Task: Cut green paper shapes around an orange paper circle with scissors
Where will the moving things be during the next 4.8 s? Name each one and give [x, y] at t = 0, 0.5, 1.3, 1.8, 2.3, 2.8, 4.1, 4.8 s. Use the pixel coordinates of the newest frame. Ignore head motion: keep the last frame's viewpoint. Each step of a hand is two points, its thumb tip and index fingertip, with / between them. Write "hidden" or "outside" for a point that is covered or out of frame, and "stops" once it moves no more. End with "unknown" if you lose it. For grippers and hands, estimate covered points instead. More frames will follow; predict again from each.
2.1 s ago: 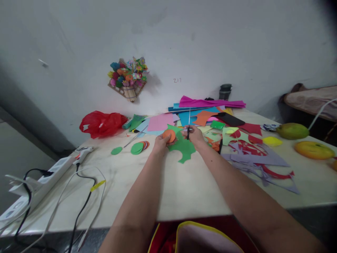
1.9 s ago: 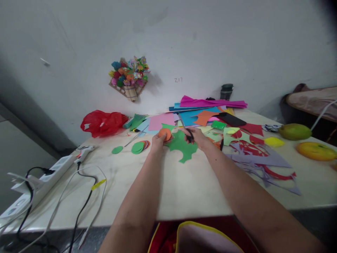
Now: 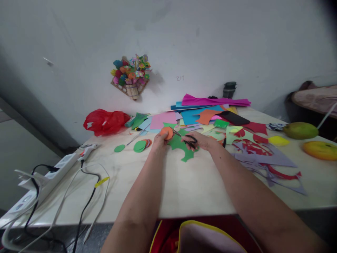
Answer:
left hand: [169, 131]/[168, 129] [173, 131]/[172, 130] [175, 132]/[173, 130] [175, 133]/[174, 132] [174, 133]/[173, 132] stops

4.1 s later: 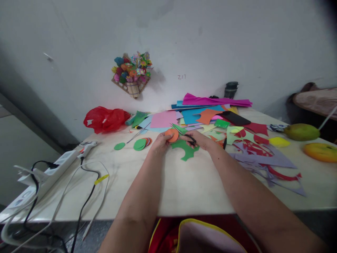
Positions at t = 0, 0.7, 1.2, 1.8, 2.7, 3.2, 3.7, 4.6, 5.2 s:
right hand: [179, 138]/[187, 142] [179, 138]/[187, 142] [178, 138]/[188, 142] [179, 140]/[188, 142] [178, 138]/[186, 141] [177, 138]/[186, 141] [177, 135]/[180, 137] [176, 140]/[175, 132] [177, 138]/[184, 142]

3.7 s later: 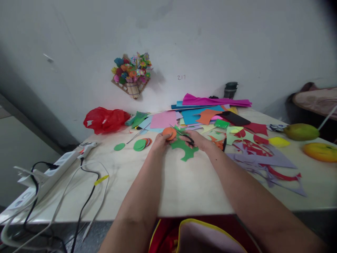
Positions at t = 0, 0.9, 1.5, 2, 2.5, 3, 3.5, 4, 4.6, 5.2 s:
right hand: [177, 135]/[180, 137] [176, 140]/[175, 132] [177, 139]/[184, 142] stops

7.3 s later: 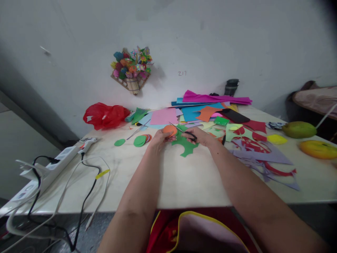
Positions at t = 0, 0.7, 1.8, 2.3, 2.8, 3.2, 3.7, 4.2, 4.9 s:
black-handled scissors: [184, 131] [184, 132] [185, 133] [185, 133] [185, 134] [185, 134] [185, 133] [190, 127] [197, 125]

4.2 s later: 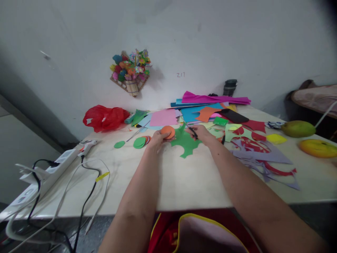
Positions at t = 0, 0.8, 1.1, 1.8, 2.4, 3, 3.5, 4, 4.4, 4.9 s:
black-handled scissors: [190, 128] [197, 126] [194, 131] [199, 133] [205, 135] stops
orange paper circle: [168, 132] [168, 130] [168, 130] [174, 131] [179, 130] [180, 130] [178, 132] stops
left hand: [172, 133]/[172, 132] [171, 127]/[170, 131] [171, 127]/[169, 131] [177, 134]/[175, 133] [174, 127]/[175, 132] [175, 131]/[174, 132] [177, 132]/[174, 134] stops
right hand: [184, 130]/[187, 131] [192, 124]/[193, 127] [193, 131]/[198, 130] [192, 129]/[191, 128] unknown

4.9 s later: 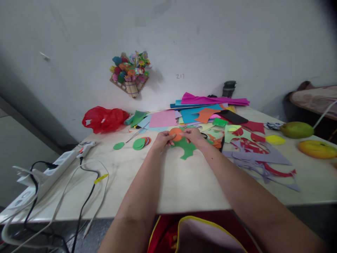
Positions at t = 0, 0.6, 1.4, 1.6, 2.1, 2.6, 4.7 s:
orange paper circle: [176, 134] [176, 134] [177, 133] [177, 132] [177, 132] [178, 131] [184, 134]
green paper circle: hidden [181, 141] [181, 139] [180, 139] [181, 140] [179, 138] [145, 140]
left hand: [179, 133]/[173, 137] [178, 133]/[174, 137] [178, 132]/[176, 136] [178, 131]/[175, 137] [181, 135]/[176, 137] [180, 134]/[174, 135] [165, 135]/[165, 135]
right hand: [177, 133]/[183, 136] [177, 133]/[184, 135] [176, 130]/[187, 136] [176, 131]/[187, 136] [178, 130]/[186, 135] [181, 129]/[181, 131] [188, 131]/[187, 134]

